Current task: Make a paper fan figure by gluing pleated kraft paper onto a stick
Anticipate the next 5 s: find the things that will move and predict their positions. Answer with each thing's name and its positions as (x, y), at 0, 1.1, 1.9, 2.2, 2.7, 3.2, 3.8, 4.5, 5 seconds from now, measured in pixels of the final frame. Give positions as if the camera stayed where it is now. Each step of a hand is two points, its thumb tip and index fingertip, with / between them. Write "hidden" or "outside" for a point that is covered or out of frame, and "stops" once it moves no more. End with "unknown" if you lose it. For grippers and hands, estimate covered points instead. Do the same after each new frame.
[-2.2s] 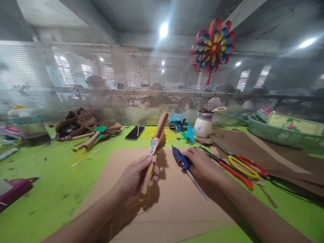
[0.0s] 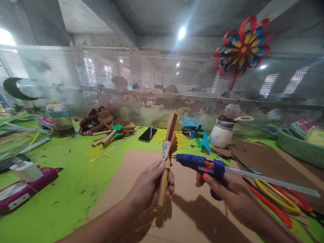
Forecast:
kraft paper fan figure with blue face: (167, 153) (167, 152) (168, 154) (168, 154) (167, 153) (168, 153) (160, 148) (167, 152) (180, 160)
blue hot glue gun: (204, 167) (204, 165) (204, 165) (204, 165) (204, 166) (205, 166) (208, 159) (194, 167) (199, 166)
left hand: (166, 163)/(169, 167) (165, 162)/(171, 167) (164, 162)/(171, 166) (165, 162)/(171, 168) (165, 160)/(171, 166) (165, 162)/(171, 168) (160, 158)/(163, 159) (165, 162)/(170, 165) (179, 175)/(181, 181)
right hand: (205, 177)/(201, 186) (206, 175)/(205, 188) (205, 173)/(202, 186) (205, 173)/(201, 186) (204, 173)/(200, 185) (204, 173)/(199, 184) (207, 168)/(201, 171) (204, 173)/(195, 164) (201, 168)/(193, 163)

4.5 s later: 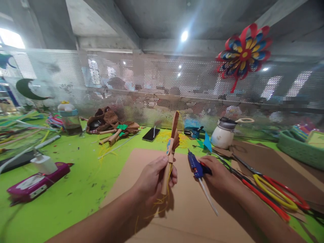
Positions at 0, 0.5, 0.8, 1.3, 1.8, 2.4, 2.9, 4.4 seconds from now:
kraft paper fan figure with blue face: (171, 150) (183, 157) (189, 163) (187, 162) (183, 157) stops
blue hot glue gun: (195, 165) (201, 161) stops
left hand: (170, 158)/(174, 161) (182, 170)/(184, 176) (184, 175)/(187, 184) (183, 173)/(186, 182) (182, 170)/(186, 175) (182, 170)/(187, 173) (183, 172)/(187, 177) (187, 174)/(190, 175)
right hand: (205, 171)/(197, 163) (203, 163)/(195, 159) (203, 159)/(199, 163) (203, 163)/(200, 166) (193, 175)/(192, 173) (193, 180)/(190, 167) (192, 181)/(187, 171) (191, 175)/(184, 171)

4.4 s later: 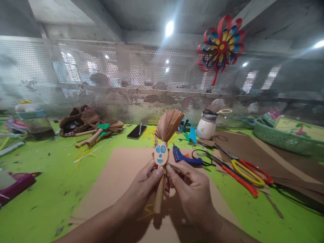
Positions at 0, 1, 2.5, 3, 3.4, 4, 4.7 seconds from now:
kraft paper fan figure with blue face: (161, 154) (156, 147) (163, 153) (164, 155) (159, 152) (149, 145) (153, 147)
left hand: (166, 169)/(169, 170) (158, 161)/(161, 160) (164, 167)/(164, 167) (163, 172)/(172, 172) (161, 164)/(162, 170) (154, 155)/(154, 159) (155, 158)/(156, 163)
right hand: (168, 170)/(162, 167) (176, 165)/(174, 158) (153, 191)/(153, 197) (157, 190)/(152, 202) (163, 182)/(167, 197) (181, 169)/(189, 178) (187, 164)/(182, 159)

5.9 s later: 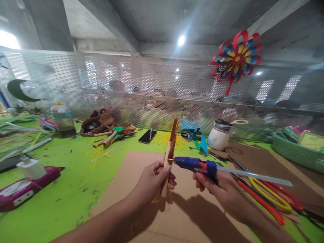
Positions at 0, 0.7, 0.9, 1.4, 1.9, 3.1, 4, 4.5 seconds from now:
kraft paper fan figure with blue face: (169, 153) (169, 153) (169, 153) (169, 153) (169, 153) (163, 151) (179, 159) (182, 165)
blue hot glue gun: (198, 167) (197, 167) (197, 167) (198, 167) (198, 167) (207, 156) (193, 166) (193, 166)
left hand: (174, 166)/(171, 171) (173, 166)/(170, 171) (174, 167)/(170, 171) (174, 166)/(170, 171) (173, 166)/(169, 171) (167, 161)/(164, 167) (181, 176)/(177, 177) (181, 183)/(180, 181)
right hand: (198, 174)/(197, 184) (198, 176)/(201, 188) (198, 175)/(202, 189) (198, 174)/(207, 191) (198, 174)/(199, 187) (206, 164)/(207, 174) (197, 169)/(193, 160) (196, 167)/(193, 166)

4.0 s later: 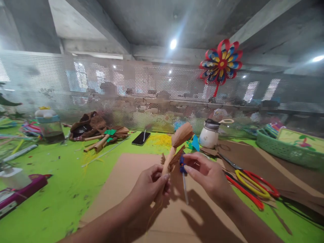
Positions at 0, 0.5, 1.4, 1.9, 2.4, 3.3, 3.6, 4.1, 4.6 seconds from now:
kraft paper fan figure with blue face: (170, 159) (173, 164) (169, 163) (169, 162) (168, 160) (168, 160) (169, 160) (175, 154) (168, 157)
left hand: (172, 175)/(169, 177) (172, 182)/(172, 180) (174, 175)/(172, 181) (174, 178)/(173, 176) (172, 176)/(173, 175) (172, 179)/(171, 173) (172, 178)/(172, 172) (178, 175)/(178, 168) (172, 172)/(174, 169)
right hand: (186, 167)/(183, 159) (186, 165)/(183, 164) (178, 186)/(170, 175) (175, 190)/(168, 175) (172, 193)/(166, 179) (174, 197)/(167, 182) (178, 192)/(170, 179) (181, 187)/(174, 174) (181, 189)/(173, 173)

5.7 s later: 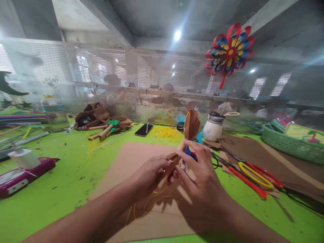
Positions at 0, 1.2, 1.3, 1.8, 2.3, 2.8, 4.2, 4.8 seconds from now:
kraft paper fan figure with blue face: (180, 153) (180, 154) (180, 153) (182, 149) (174, 145) (177, 149) (191, 162) (168, 135)
left hand: (173, 168)/(178, 171) (177, 168)/(178, 172) (175, 165)/(177, 170) (171, 160)/(175, 159) (170, 155)/(174, 157) (172, 160)/(176, 163) (188, 174)/(191, 182) (172, 150)/(176, 154)
right hand: (183, 168)/(176, 153) (184, 169)/(176, 156) (186, 167)/(179, 151) (194, 152)/(190, 150) (197, 147)/(193, 145) (194, 149)/(193, 150) (196, 151)/(190, 154) (187, 162)/(180, 156)

